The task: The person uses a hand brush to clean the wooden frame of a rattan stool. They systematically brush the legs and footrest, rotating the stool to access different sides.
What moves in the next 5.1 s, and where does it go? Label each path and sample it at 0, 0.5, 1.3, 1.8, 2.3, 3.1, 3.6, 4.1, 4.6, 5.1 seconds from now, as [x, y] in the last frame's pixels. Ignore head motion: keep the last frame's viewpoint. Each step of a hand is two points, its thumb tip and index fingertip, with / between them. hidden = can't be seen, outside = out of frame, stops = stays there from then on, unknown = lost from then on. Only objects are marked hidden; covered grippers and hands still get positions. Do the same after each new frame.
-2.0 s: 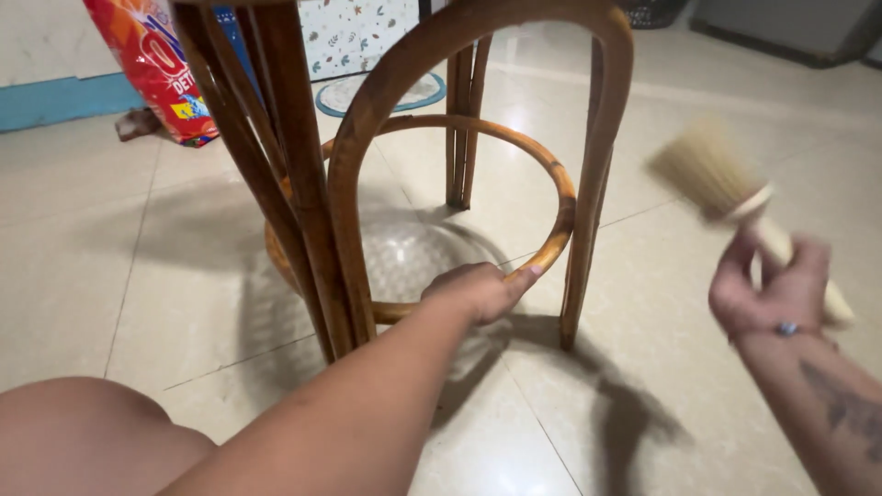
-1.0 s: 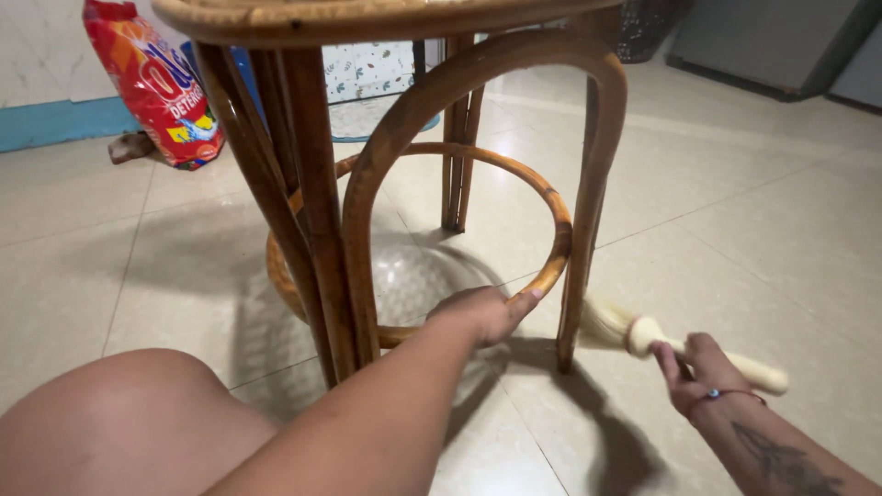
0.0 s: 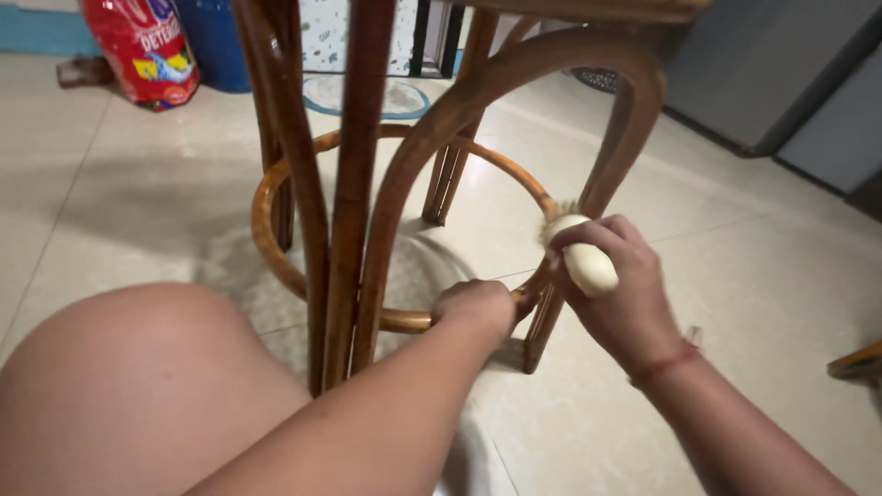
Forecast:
rattan stool: [420, 158] [431, 169] [439, 176] [434, 173] [434, 177] [442, 177] [442, 173] [433, 176] [436, 177] [446, 171]
cream hand brush: [576, 248] [552, 235] [564, 234] [564, 231] [559, 239] [549, 253] [554, 239] [587, 231] [592, 234] [571, 237]
left hand: [537, 303]/[500, 318] [530, 310]/[518, 312] [534, 313]/[523, 316] [545, 305]/[524, 321] [538, 308]/[526, 316] [554, 297]/[525, 321] [542, 313]/[541, 314] [553, 301]/[516, 322] [559, 304]/[521, 325] [561, 299]/[526, 320]
right hand: [550, 259]/[558, 245] [529, 237]/[531, 229] [544, 228]/[549, 226] [542, 233]/[550, 224] [533, 240]/[539, 237] [523, 245]/[535, 236] [514, 234]/[528, 238] [555, 222]/[566, 226] [553, 230]/[565, 231] [540, 229]/[552, 230]

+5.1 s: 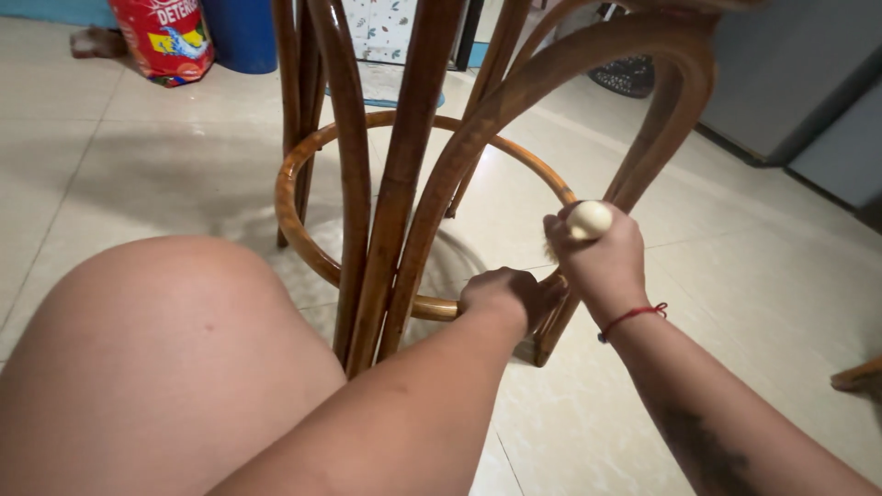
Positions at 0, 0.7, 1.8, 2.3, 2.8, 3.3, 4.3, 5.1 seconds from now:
rattan stool: [455, 152] [440, 153] [434, 151] [443, 151] [444, 156] [442, 152] [442, 145] [429, 148]
cream hand brush: [580, 225] [600, 199] [597, 205] [570, 237] [571, 233] [585, 228] [591, 224] [606, 199]
left hand: [563, 287]/[525, 307] [555, 286]/[518, 305] [554, 284]/[512, 307] [558, 283]/[514, 307] [551, 286]/[519, 298] [558, 282]/[513, 310] [555, 284]/[511, 303] [551, 283]/[505, 300]
right hand: [550, 214]/[561, 217] [563, 193]/[572, 198] [565, 211]/[572, 204] [541, 238]/[549, 229] [541, 235]/[549, 224] [548, 233]/[553, 225] [555, 225]/[563, 220] [575, 202]/[583, 198]

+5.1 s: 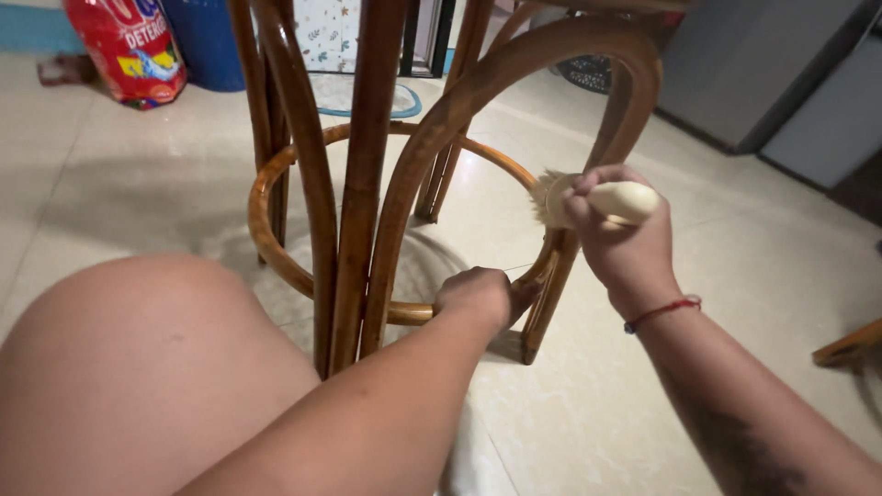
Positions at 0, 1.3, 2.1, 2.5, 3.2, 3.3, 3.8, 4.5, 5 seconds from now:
rattan stool: [418, 158] [430, 162] [372, 133] [377, 123] [371, 114] [375, 115] [372, 102] [361, 95] [362, 92]
cream hand brush: [590, 201] [572, 217] [721, 152] [624, 252] [579, 309] [575, 354] [586, 323] [598, 338] [581, 319]
left hand: [543, 286]/[499, 304] [547, 287]/[510, 311] [437, 274]/[402, 284] [433, 253]/[411, 260] [544, 170]/[526, 171] [548, 173]/[529, 176] [530, 181]/[526, 187] [519, 181]/[516, 182] [521, 183]/[515, 181]
right hand: [561, 206]/[568, 201] [542, 226]/[549, 218] [808, 203]/[780, 195] [676, 266]/[647, 253] [622, 321]/[600, 314] [610, 350]/[590, 346] [623, 324]/[603, 322] [638, 327]/[624, 329] [617, 311]/[604, 316]

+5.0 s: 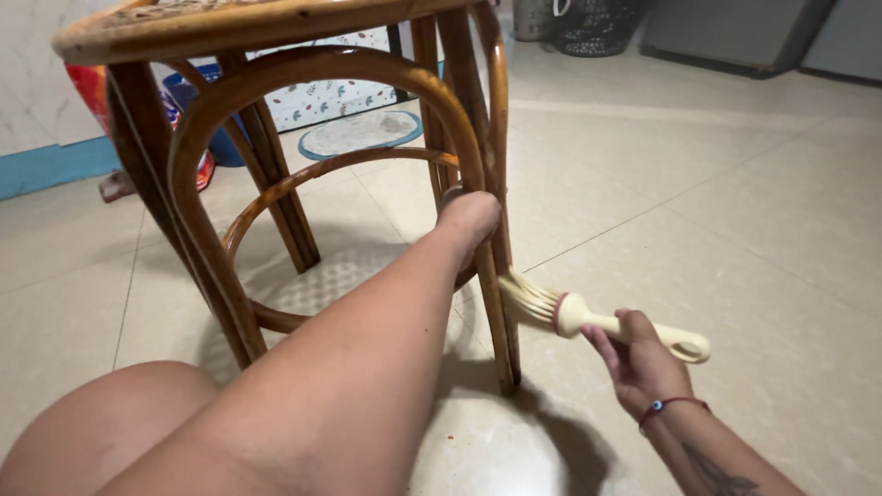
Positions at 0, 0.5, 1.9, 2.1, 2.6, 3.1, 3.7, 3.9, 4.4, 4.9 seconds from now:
rattan stool: [331, 169] [330, 171] [326, 173] [325, 175] [323, 178] [325, 181] [287, 178] [334, 182] [394, 190] [379, 197]
cream hand brush: [593, 321] [595, 321] [633, 285] [605, 257] [614, 237] [614, 282] [510, 150] [526, 177] [544, 252] [545, 297]
left hand: [493, 208]/[490, 206] [495, 208]/[489, 204] [493, 206]/[480, 198] [492, 205]/[479, 196] [489, 205]/[474, 193] [483, 220]/[463, 201] [398, 361]/[393, 287] [366, 350]/[378, 286] [363, 312]/[352, 288] [438, 241]/[310, 221]
right hand: [625, 307]/[616, 313] [620, 315]/[611, 321] [672, 299]/[646, 297] [644, 266]/[629, 269] [660, 246]/[643, 254] [630, 222]/[630, 223] [472, 70]/[469, 76] [479, 88]/[468, 93] [547, 177]/[535, 198] [573, 285]/[570, 279]

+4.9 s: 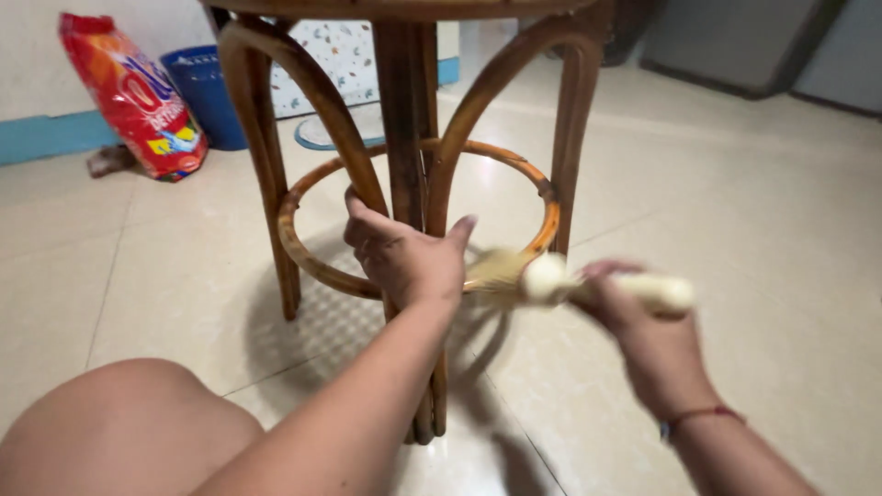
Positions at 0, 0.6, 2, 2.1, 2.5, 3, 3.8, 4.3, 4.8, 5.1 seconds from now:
rattan stool: [411, 179] [386, 167] [352, 159] stops
cream hand brush: [569, 284] [591, 264] [605, 283] [637, 228] [591, 275] [581, 262] [573, 290] [574, 296] [574, 297] [615, 255]
left hand: [464, 225]/[343, 198] [355, 228]/[247, 179] [483, 326]/[453, 241] [482, 327]/[453, 241] [483, 326]/[452, 241] [479, 323]/[447, 239] stops
right hand: [599, 274]/[594, 268] [630, 232]/[619, 237] [650, 272]/[640, 277] [680, 238]/[653, 242] [633, 265]/[617, 276] [619, 264]/[599, 280] [617, 282]/[602, 294] [611, 293]/[602, 302] [617, 296]/[603, 303] [657, 258]/[640, 264]

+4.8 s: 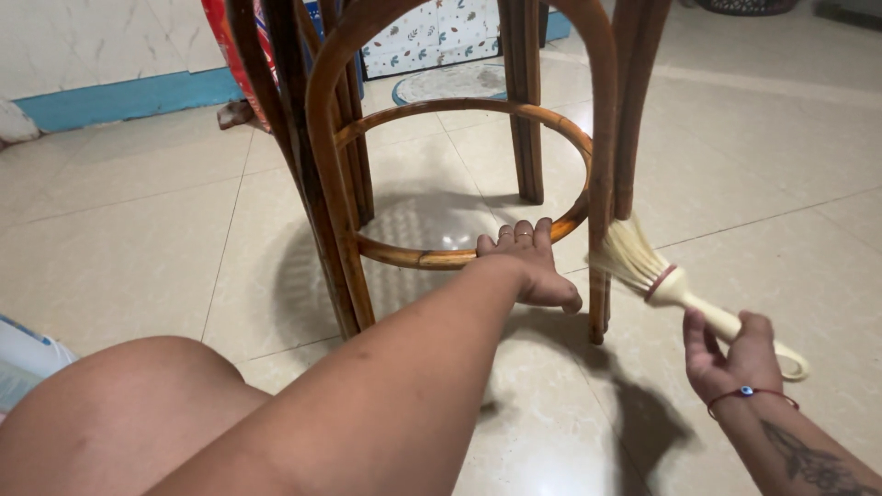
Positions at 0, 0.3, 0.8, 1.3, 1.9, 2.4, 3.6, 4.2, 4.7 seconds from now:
cream hand brush: [689, 300] [756, 257] [737, 310] [726, 288] [754, 262] [730, 258] [698, 324] [684, 298] [698, 278]
right hand: [750, 308]/[727, 313] [820, 268]/[792, 273] [798, 305]/[777, 313] [791, 282]/[767, 289] [816, 257]/[791, 264] [791, 250]/[766, 257] [742, 315]/[734, 329] [735, 296]/[724, 305] [754, 276]/[740, 287]

